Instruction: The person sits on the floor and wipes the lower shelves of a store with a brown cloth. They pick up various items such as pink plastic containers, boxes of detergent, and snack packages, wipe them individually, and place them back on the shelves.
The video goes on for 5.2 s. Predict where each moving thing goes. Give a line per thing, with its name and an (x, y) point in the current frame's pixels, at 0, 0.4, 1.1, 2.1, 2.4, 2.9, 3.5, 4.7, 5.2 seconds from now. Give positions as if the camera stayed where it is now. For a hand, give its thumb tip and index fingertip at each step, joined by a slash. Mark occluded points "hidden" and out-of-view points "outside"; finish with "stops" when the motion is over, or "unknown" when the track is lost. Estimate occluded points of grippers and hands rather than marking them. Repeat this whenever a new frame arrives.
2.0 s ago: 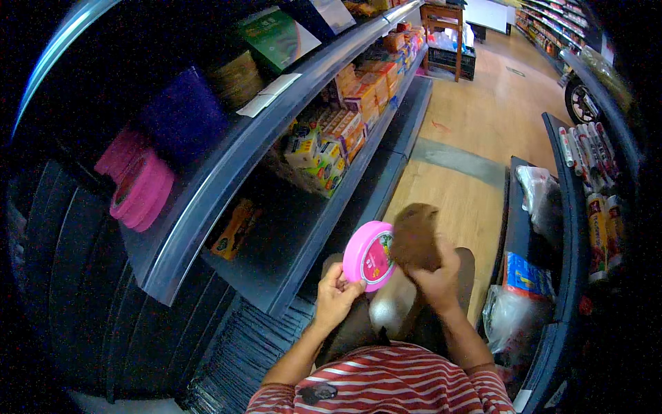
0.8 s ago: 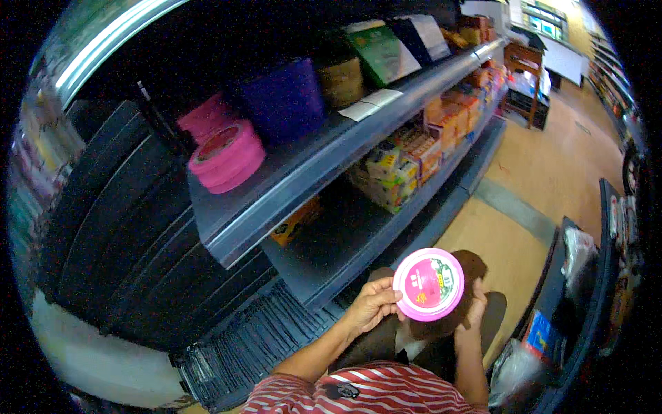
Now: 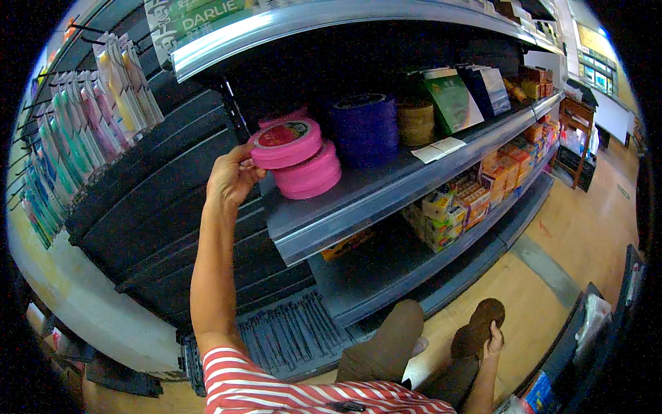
brown cloth: (480, 325) (477, 324) (476, 327) (479, 329) (480, 328) (483, 333) (451, 307) (510, 311) (478, 299)
round pink container: (286, 142) (297, 143) (309, 145) stops
round pink container: (283, 116) (283, 116) (283, 116) (276, 99) (302, 114) (459, 290) (447, 288) (449, 302) (440, 312)
left hand: (249, 143)/(257, 145) (264, 137)/(271, 147) (253, 134)/(256, 148) (244, 105)/(248, 107) (255, 122)/(266, 127) (429, 282)/(432, 284) (429, 307)/(424, 296) (426, 316)/(427, 300) (425, 321)/(428, 305)
right hand: (492, 321)/(489, 318) (489, 321)/(487, 318) (488, 322)/(486, 317) (492, 324)/(489, 319) (490, 324)/(489, 317) (495, 328)/(493, 320) (439, 326)/(455, 311) (506, 310)/(515, 301) (471, 310)/(489, 295)

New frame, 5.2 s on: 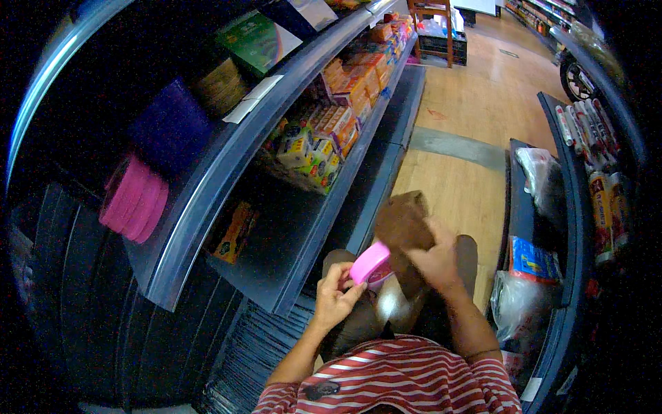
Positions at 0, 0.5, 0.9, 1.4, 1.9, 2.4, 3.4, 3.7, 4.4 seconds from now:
brown cloth: (403, 233) (397, 294) (449, 234) (435, 229) (427, 233) stops
round pink container: (372, 265) (379, 240) (380, 244) (115, 218) (108, 169) stops
left hand: (363, 283)/(355, 267) (359, 269)/(346, 251) (355, 267)/(348, 252) (96, 260)/(110, 252) (82, 192)/(89, 186) (86, 192)/(96, 198) (79, 202)/(81, 197) (130, 167)/(97, 172) (113, 194)/(73, 194)
right hand: (404, 248)/(413, 222) (407, 251)/(392, 248) (471, 211)/(454, 208) (449, 217)/(441, 215) (437, 223)/(429, 219) (436, 223)/(429, 222) stops

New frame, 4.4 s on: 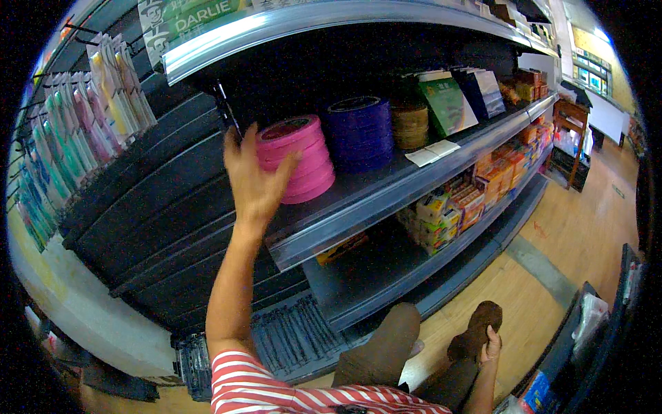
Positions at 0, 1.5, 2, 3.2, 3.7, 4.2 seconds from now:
brown cloth: (477, 330) (366, 210) (374, 207) (383, 219) (374, 265) (490, 324)
left hand: (287, 152)/(253, 127) (405, 358)/(407, 354) (407, 355)/(410, 352) (406, 358)/(407, 355) (406, 358)/(409, 354) (427, 226)/(413, 211)
right hand: (488, 327)/(486, 323) (376, 240)/(374, 211) (383, 235)/(382, 206) (392, 248)/(390, 213) (386, 293)/(383, 266) (504, 322)/(501, 312)

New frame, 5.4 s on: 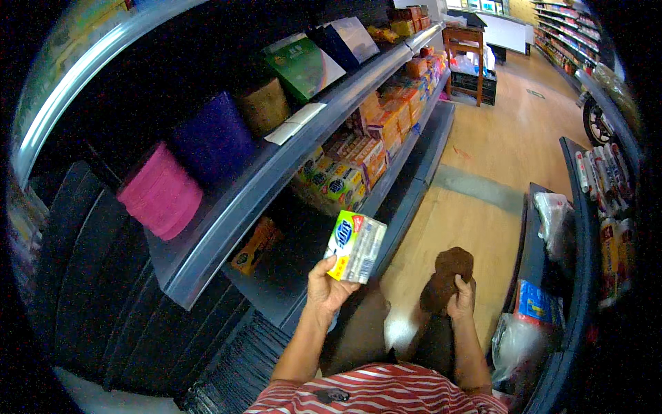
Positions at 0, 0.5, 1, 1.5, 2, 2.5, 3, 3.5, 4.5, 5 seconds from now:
brown cloth: (447, 279) (394, 288) (452, 264) (410, 258) (420, 272) (430, 260) (428, 259) (423, 261) (438, 273) (396, 287)
green, white and yellow soap pack: (355, 246) (388, 262) (386, 274) (385, 290) (393, 308) (397, 289) (411, 292) (409, 297) (402, 296) (389, 265)
left hand: (333, 256)/(351, 242) (372, 281)/(387, 269) (378, 293)/(383, 276) (388, 303)/(382, 276) (373, 324)/(385, 287) (386, 320)/(377, 279) (400, 317)/(386, 271) (380, 292)/(392, 289) (377, 315)/(388, 297) (372, 297)/(370, 285)
right hand: (456, 276)/(454, 264) (387, 308)/(403, 289) (443, 273)/(455, 256) (410, 282)/(420, 261) (423, 298)/(423, 266) (432, 269)/(418, 265) (434, 277)/(419, 272) (434, 275)/(421, 271) (449, 261)/(436, 258) (385, 314)/(402, 300)

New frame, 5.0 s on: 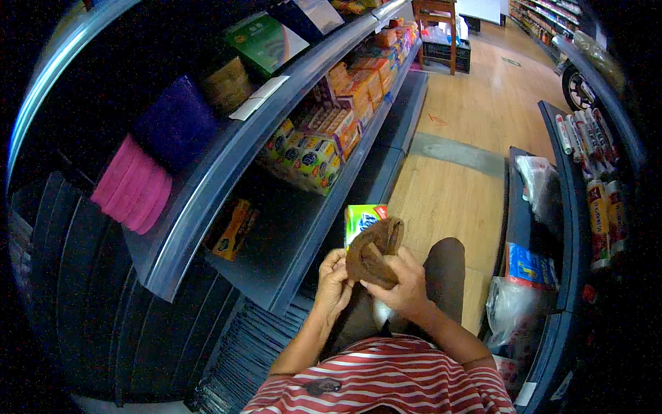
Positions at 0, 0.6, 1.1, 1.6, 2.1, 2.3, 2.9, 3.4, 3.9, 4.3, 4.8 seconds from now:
brown cloth: (374, 252) (434, 219) (389, 231) (387, 240) (431, 236) (427, 247) (423, 250) (420, 249) stops
green, white and yellow soap pack: (365, 230) (372, 251) (367, 254) (406, 285) (340, 222) (304, 167) (303, 143) stops
green, white and yellow soap pack: (278, 140) (278, 140) (278, 140) (278, 140) (278, 140) (278, 140) (278, 140) (278, 140) (278, 140) (281, 147) (267, 204)
left hand: (352, 265)/(350, 253) (357, 276)/(357, 262) (360, 276)/(358, 262) (367, 287)/(396, 279) (312, 236)/(331, 224) (281, 185)/(289, 183) (282, 148)/(288, 154) (273, 154)/(268, 155) (277, 153)/(265, 139) (269, 157)/(258, 145) (259, 223)/(253, 212)
right hand: (367, 281)/(382, 265) (429, 219)/(434, 210) (383, 256)/(398, 239) (407, 231)/(386, 240) (457, 223)/(439, 216) (451, 235)/(436, 229) (442, 240)/(427, 236) (437, 238)/(424, 235) (436, 240)/(421, 237) stops

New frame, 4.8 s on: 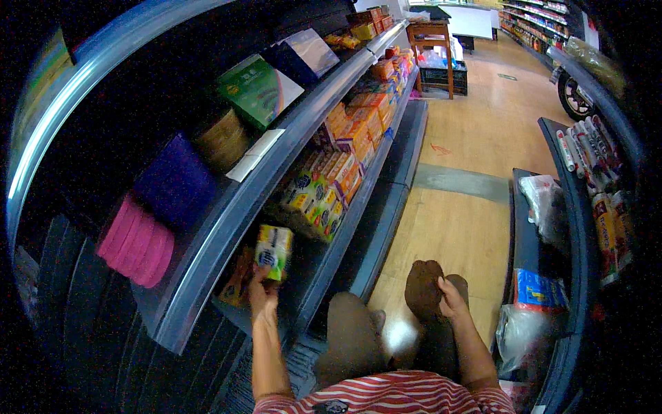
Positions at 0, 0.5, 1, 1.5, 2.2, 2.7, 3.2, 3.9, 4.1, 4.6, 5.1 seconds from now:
brown cloth: (424, 288) (431, 286) (386, 282) (431, 281) (443, 273) (406, 295) (442, 281) (412, 274) (452, 270) (419, 285) (439, 279)
green, white and yellow soap pack: (273, 252) (359, 273) (365, 288) (365, 286) (369, 301) (367, 319) (381, 304) (376, 306) (384, 312) (383, 324) (270, 238)
left hand: (267, 269)/(260, 257) (348, 292)/(352, 281) (370, 309)/(361, 297) (351, 308)/(358, 291) (348, 326)/(359, 294) (353, 334)/(358, 304) (372, 329)/(353, 297) (373, 322)/(355, 298) (373, 335)/(357, 302) (363, 339)/(365, 305) (260, 256)/(249, 248)
right hand: (440, 276)/(427, 274) (449, 284)/(436, 271) (380, 308)/(392, 291) (430, 284)/(433, 266) (447, 265)/(447, 254) (408, 327)/(408, 292) (441, 273)/(441, 262) (404, 296)/(419, 282) (453, 265)/(454, 254) (441, 272)/(419, 269) (465, 256)/(448, 250)

